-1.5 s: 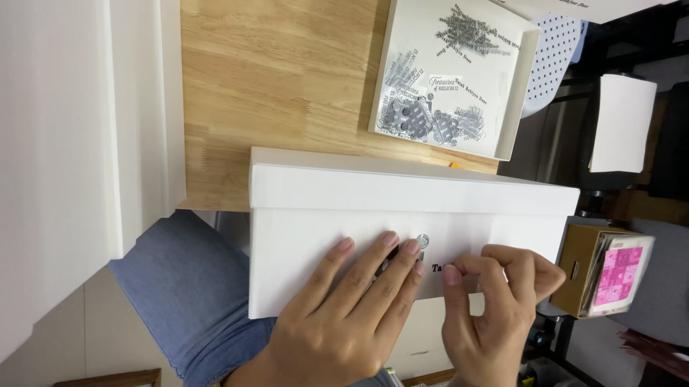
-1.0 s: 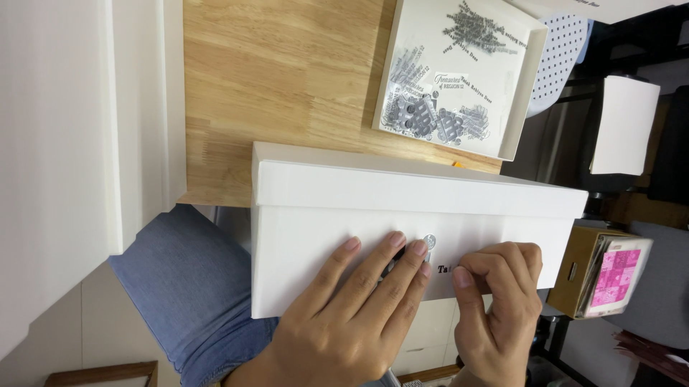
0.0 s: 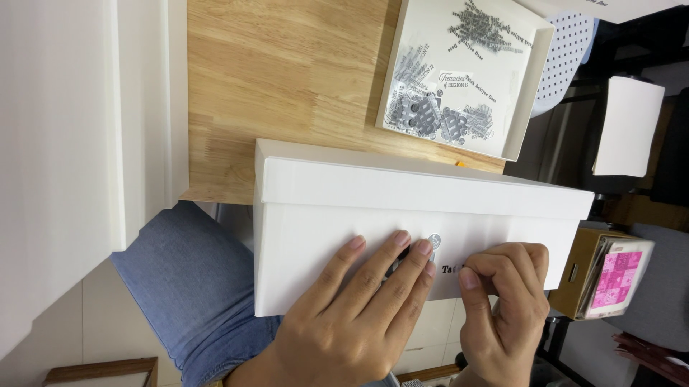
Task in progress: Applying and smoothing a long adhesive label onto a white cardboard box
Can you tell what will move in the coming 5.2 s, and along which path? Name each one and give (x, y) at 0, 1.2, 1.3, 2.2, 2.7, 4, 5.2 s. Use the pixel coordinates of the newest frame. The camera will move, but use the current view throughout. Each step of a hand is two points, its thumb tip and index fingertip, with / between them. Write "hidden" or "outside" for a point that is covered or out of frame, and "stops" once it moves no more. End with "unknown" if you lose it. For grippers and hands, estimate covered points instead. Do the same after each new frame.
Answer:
left hand: (420, 292)/(436, 261) (423, 290)/(436, 262) (422, 292)/(436, 263) (422, 291)/(436, 262) (433, 284)/(444, 262) stops

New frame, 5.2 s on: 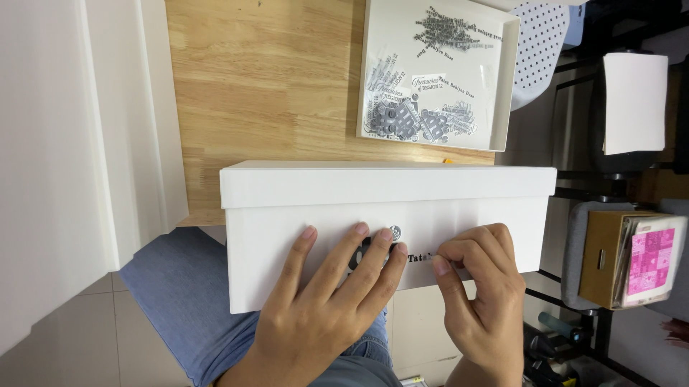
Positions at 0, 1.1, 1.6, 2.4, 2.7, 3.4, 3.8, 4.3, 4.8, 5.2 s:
left hand: (391, 273)/(402, 245) (393, 269)/(402, 244) (392, 270)/(402, 243) (407, 267)/(416, 247) (414, 266)/(421, 244) (406, 256)/(413, 229) (407, 254)/(410, 229) (399, 264)/(409, 232) stops

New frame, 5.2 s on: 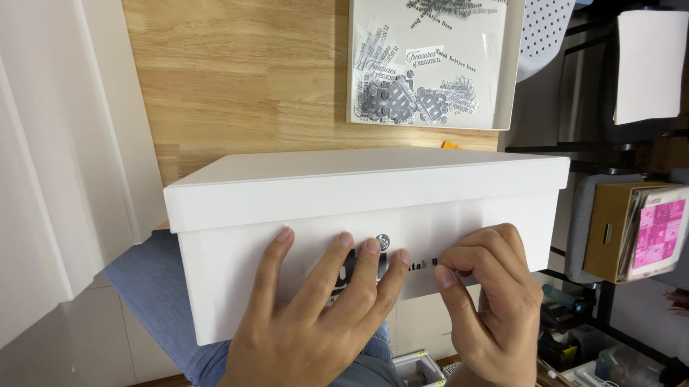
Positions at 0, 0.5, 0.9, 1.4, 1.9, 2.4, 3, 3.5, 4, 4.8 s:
left hand: (390, 277)/(400, 250) (390, 285)/(414, 257) (390, 285)/(400, 269) (382, 284)/(395, 260) stops

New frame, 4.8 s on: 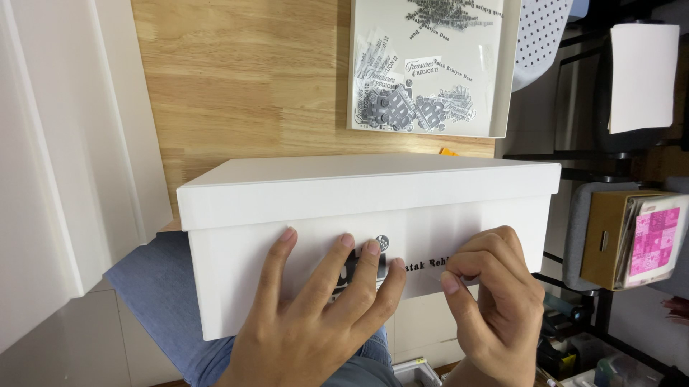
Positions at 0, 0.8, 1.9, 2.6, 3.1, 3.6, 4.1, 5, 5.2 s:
left hand: (383, 287)/(395, 261) (391, 290)/(422, 265) (390, 280)/(403, 248) stops
right hand: (448, 270)/(448, 288) (467, 287)/(448, 274) (446, 262)/(446, 278) stops

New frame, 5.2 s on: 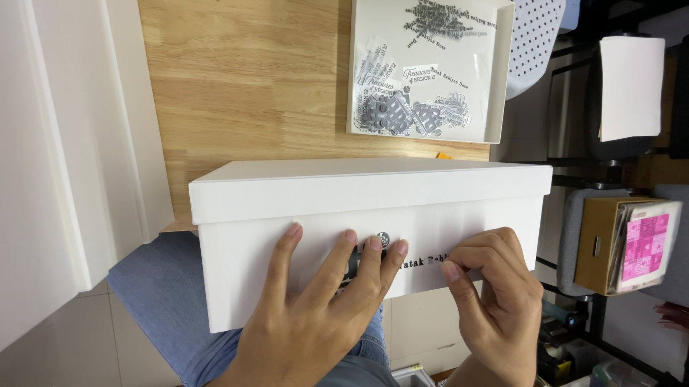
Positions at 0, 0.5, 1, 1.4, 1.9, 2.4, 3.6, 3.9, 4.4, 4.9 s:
left hand: (385, 277)/(403, 242) (383, 279)/(401, 242) (379, 278)/(413, 262) (386, 273)/(418, 249) (384, 267)/(406, 236) stops

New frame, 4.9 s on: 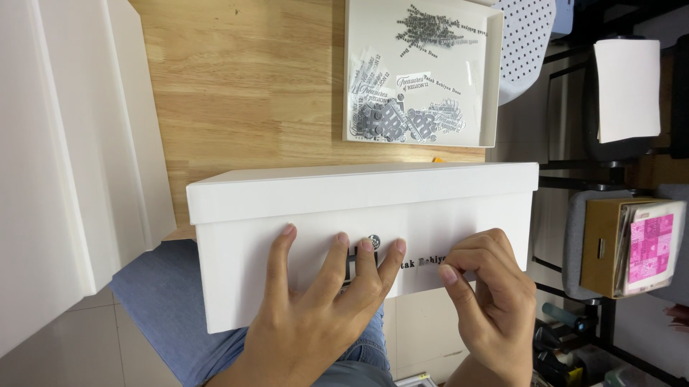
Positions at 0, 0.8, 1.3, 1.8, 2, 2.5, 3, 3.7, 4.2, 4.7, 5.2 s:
clear transfer film of the black lettering label: (446, 263) (451, 263) (452, 263) (455, 263) (455, 263) (456, 263) (458, 260) stops
left hand: (376, 270)/(397, 239) (379, 267)/(395, 238) (386, 270)/(395, 238) (383, 270)/(396, 239) (384, 274)/(410, 248) (386, 275)/(415, 258) (377, 271)/(411, 251) stops
right hand: (446, 263)/(447, 282) (450, 263)/(452, 284) (452, 264)/(453, 283) (455, 266)/(454, 283) (455, 265)/(455, 283) (456, 265)/(456, 283) (457, 261)/(461, 278) stops

